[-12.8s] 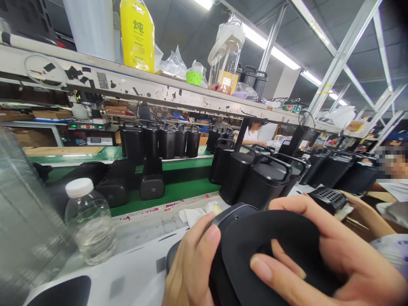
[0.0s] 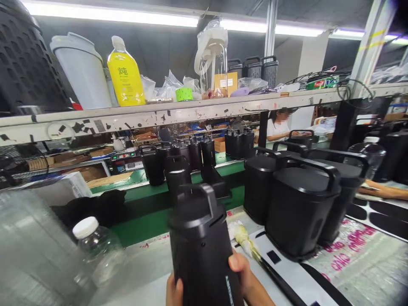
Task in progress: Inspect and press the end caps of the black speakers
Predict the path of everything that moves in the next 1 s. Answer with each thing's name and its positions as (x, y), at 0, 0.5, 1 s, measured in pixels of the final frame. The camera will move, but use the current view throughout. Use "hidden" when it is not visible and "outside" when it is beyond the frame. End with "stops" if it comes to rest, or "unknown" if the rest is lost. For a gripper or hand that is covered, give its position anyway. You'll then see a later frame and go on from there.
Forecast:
black speaker with carry handle: (201, 252) (211, 260) (219, 267)

